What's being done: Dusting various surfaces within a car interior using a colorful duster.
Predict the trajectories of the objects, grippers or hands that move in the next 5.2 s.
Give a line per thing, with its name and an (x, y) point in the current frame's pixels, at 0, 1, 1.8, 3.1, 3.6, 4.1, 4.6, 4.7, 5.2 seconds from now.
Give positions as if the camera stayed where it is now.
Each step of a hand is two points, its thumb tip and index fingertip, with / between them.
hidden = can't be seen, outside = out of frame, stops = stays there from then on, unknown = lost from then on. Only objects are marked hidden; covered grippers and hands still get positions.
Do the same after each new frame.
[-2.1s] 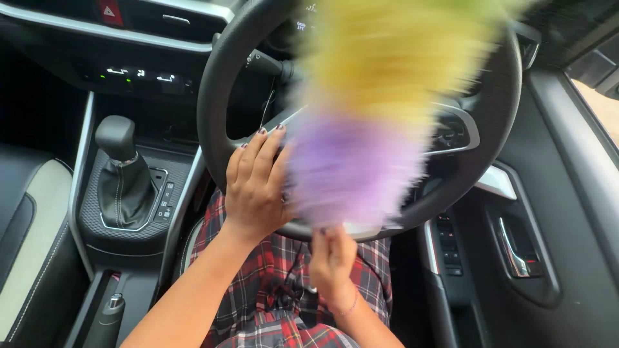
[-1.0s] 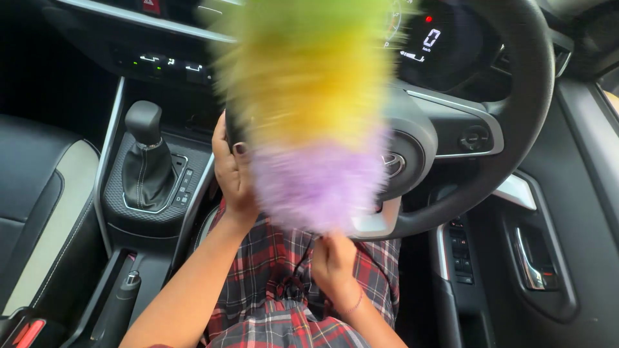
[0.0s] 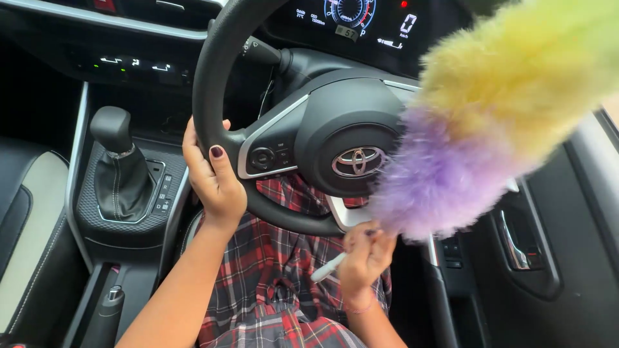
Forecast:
colorful fluffy duster with white handle: (474, 126) (390, 118) (386, 123) (353, 117) (313, 118) (295, 118) (391, 110) (464, 107) (548, 123)
left hand: (218, 148)/(199, 116) (224, 153)/(206, 120) (223, 152)/(209, 124) (227, 154)/(209, 120) (226, 156)/(210, 123) (228, 156)/(209, 124) (232, 155)/(212, 120) (230, 156)/(211, 120) (257, 162)/(209, 138)
right hand: (364, 230)/(366, 230) (358, 235)/(363, 234) (335, 239)/(340, 241) (350, 237)/(351, 237) (340, 235)/(342, 232) (334, 237)/(332, 225) (370, 231)/(375, 223) (396, 224)/(402, 214) (433, 229)/(447, 217)

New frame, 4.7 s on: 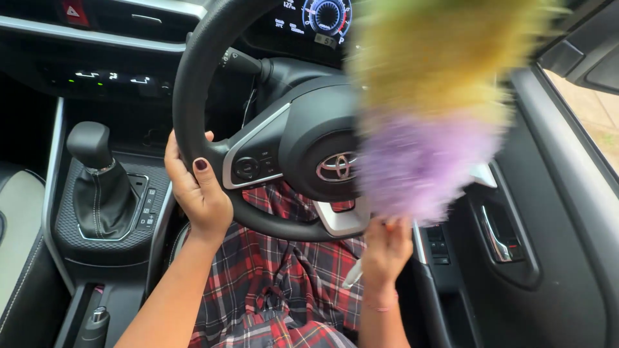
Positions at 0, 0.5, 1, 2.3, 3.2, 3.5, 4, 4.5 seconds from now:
colorful fluffy duster with white handle: (433, 102) (511, 112) (528, 109) (465, 127) (249, 139) (416, 125) (373, 131) (128, 179)
left hand: (202, 162)/(181, 127) (230, 167)/(177, 146) (303, 186)/(272, 140) (305, 189)/(270, 143) (296, 210)/(284, 168) (301, 230)/(248, 154) (280, 235)/(232, 162) (198, 209)/(194, 195)
right hand: (378, 220)/(382, 210) (413, 222)/(425, 209) (422, 227)/(432, 214) (366, 234)/(373, 226) (320, 249)/(311, 241) (349, 236)/(349, 230) (330, 245)/(332, 235) (260, 284)/(259, 240)

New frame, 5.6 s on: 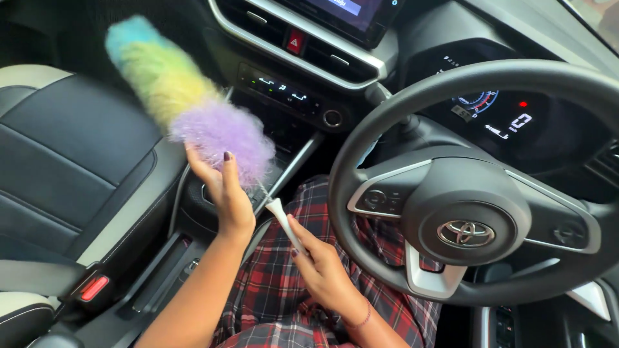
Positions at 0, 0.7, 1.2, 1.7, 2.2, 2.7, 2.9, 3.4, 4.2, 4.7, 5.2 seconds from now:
colorful fluffy duster with white handle: (193, 108) (239, 86) (241, 112) (268, 123) (269, 86) (261, 134) (283, 138) (267, 129) (251, 88) (214, 131) (257, 134)
left hand: (229, 157)/(191, 138) (279, 179)/(235, 150) (294, 191)/(248, 159) (287, 182)/(244, 156) (287, 190)/(248, 158) (299, 195)/(262, 160) (328, 208)/(290, 164) (319, 210)/(289, 171) (320, 213)/(301, 182) (305, 211)/(305, 194) (314, 226)/(312, 211)
right hand: (295, 256)/(291, 216) (307, 258)/(309, 223) (314, 264)/(315, 230) (337, 289)/(342, 255) (332, 277)/(338, 242) (331, 304)/(334, 271) (347, 309)/(352, 278) (354, 245)/(352, 227) (347, 225)/(350, 212) (332, 270)/(328, 245) (347, 290)/(349, 264)

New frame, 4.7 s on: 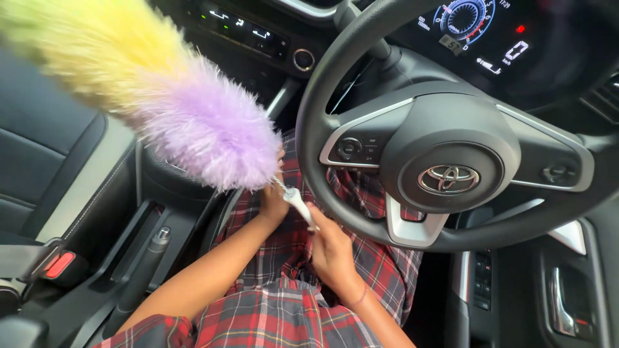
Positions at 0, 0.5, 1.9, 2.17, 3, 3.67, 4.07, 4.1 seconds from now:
colorful fluffy duster with white handle: (155, 85) (212, 85) (557, 31) (247, 37) outside (68, 78) (34, 69) (46, 64)
left hand: (283, 171)/(282, 152) (296, 184)/(292, 169) (313, 174)/(296, 148) (309, 174)/(298, 153) (312, 175)/(296, 149) (110, 139)/(78, 132) (96, 156)/(36, 142) (96, 155)/(37, 140)
right hand: (315, 232)/(309, 207) (332, 249)/(332, 224) (379, 228)/(407, 207) (321, 224)/(340, 206) (332, 212)/(355, 187) (197, 219)/(177, 189) (154, 188)/(143, 160) (154, 187)/(145, 159)

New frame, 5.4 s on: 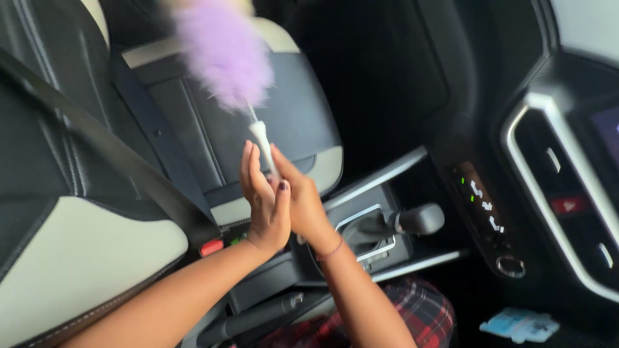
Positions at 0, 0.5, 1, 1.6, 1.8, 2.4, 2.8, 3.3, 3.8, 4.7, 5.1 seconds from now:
colorful fluffy duster with white handle: (211, 15) (205, 50) (190, 46) (371, 123) (410, 118) (402, 148) (425, 161) (387, 184) (380, 185) (370, 204) (291, 219)
left hand: (285, 182)/(254, 149) (291, 183)/(264, 152) (292, 196)/(264, 159) (318, 219)/(302, 169) (319, 221)/(307, 171) (333, 252)/(333, 199) (340, 267)/(346, 214) (343, 275)/(354, 228) (342, 274)/(353, 229) (344, 266)/(347, 223) (347, 261)/(347, 218)
right hand: (277, 176)/(283, 143) (290, 208)/(296, 176) (290, 201)/(292, 172) (362, 255)/(381, 230) (381, 282)/(399, 257) (374, 320)/(392, 290) outside/(406, 323) outside/(391, 330) outside/(379, 318) outside/(390, 346) outside/(367, 347)

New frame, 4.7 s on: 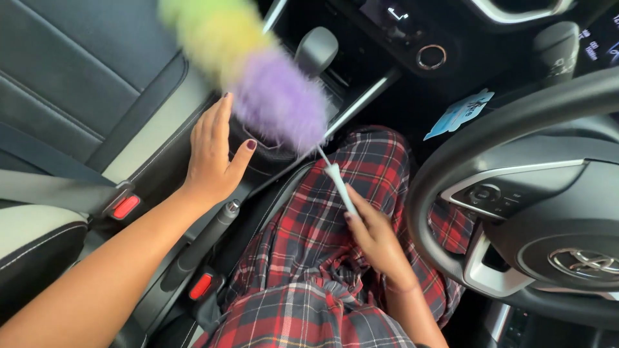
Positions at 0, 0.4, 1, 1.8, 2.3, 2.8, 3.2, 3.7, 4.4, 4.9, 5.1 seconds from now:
colorful fluffy duster with white handle: (253, 66) (184, 131) (195, 58) (122, 138) (79, 115) (67, 103) (91, 52) outside (31, 103) outside outside
left hand: (252, 142)/(225, 97) (251, 136)/(223, 91) (257, 148)/(245, 110) (253, 151)/(239, 113) (250, 151)/(236, 112) (248, 152)/(230, 111) (244, 152)/(226, 108) (239, 155)/(218, 106) (243, 159)/(217, 107) (242, 154)/(216, 107) (243, 154)/(218, 108)
right hand: (347, 218)/(345, 188) (339, 229)/(328, 201) (309, 203)/(304, 174) (288, 209)/(277, 180) (266, 227)/(247, 188) (261, 200)/(244, 178) (251, 189)/(241, 172) (264, 171)/(255, 135) (248, 193)/(237, 175) (309, 135)/(310, 98) (317, 136)/(318, 103)

